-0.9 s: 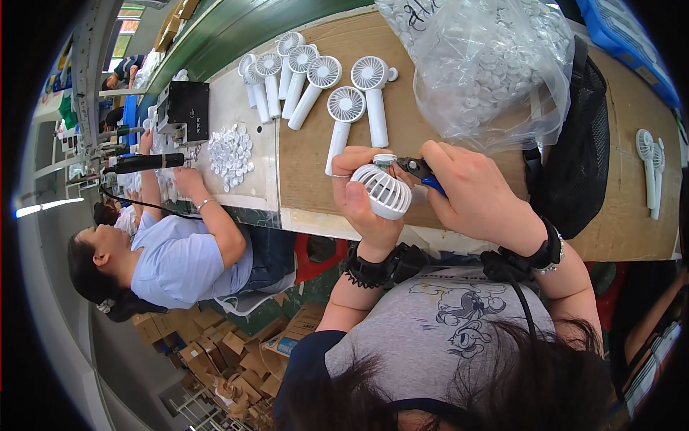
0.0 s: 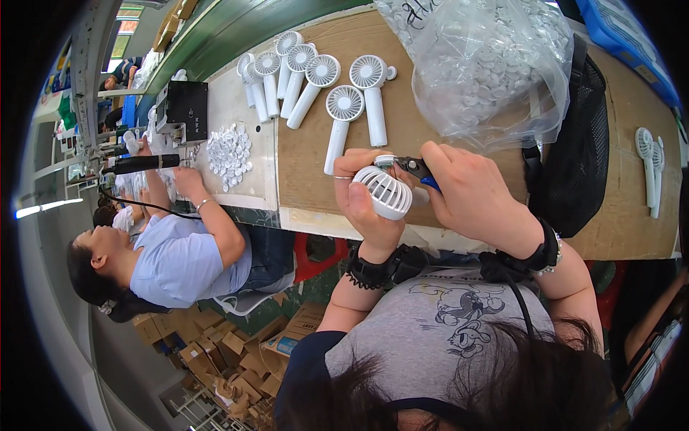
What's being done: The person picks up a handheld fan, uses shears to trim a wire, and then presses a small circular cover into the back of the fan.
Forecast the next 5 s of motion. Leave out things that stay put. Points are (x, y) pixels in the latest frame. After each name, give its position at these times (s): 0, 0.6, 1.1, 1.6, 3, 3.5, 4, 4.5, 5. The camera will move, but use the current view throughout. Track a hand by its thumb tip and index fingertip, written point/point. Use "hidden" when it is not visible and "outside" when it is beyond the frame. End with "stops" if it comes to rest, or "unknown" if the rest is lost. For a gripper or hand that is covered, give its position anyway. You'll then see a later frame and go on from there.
white handheld fan: (384, 195) (379, 183) (373, 186) (390, 198) (448, 120) (465, 96) (477, 95) (476, 102) (486, 105)
blue-handled shears: (420, 171) (463, 154) (447, 170) (487, 208) stops
small white circular cover: (384, 161) (381, 144) (382, 144) (412, 165) (494, 114) (508, 128) (512, 141) (499, 137) (507, 126)
left hand: (345, 181)/(373, 158) (324, 145)/(367, 141) (325, 137)/(363, 135) (356, 128)/(403, 136) (475, 127)/(441, 71) (479, 116)/(440, 57) (492, 123)/(459, 62) (506, 149)/(456, 66) (510, 145)/(469, 83)
right hand: (438, 186)/(437, 166) (470, 168)/(467, 143) (460, 182)/(452, 145) (433, 184)/(405, 141) (502, 126)/(505, 95) (513, 131)/(517, 109) (523, 138)/(530, 127) (514, 139)/(514, 128) (520, 124)/(518, 106)

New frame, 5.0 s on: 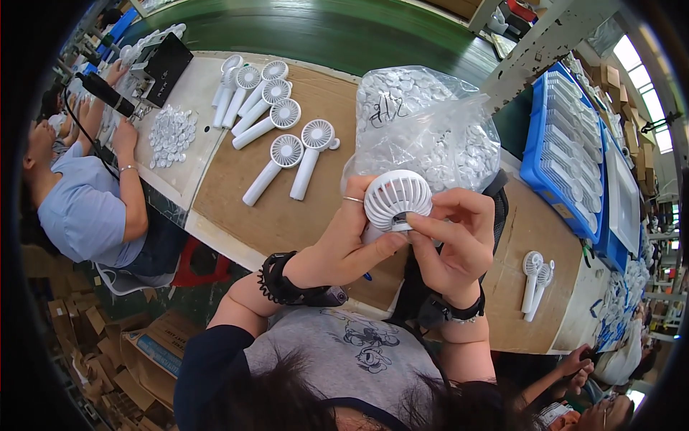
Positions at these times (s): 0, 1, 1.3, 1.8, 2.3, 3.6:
white handheld fan: (394, 206) (404, 210) (404, 220) (405, 215) (404, 211) (394, 199)
small white circular cover: (402, 226) (408, 228) (405, 240) (406, 233) (408, 227) (409, 201)
right hand: (413, 227)/(415, 216) (413, 232)/(430, 226) (410, 245)/(428, 242) (411, 237)/(428, 235) (416, 224)/(435, 204) (414, 212)/(415, 162)

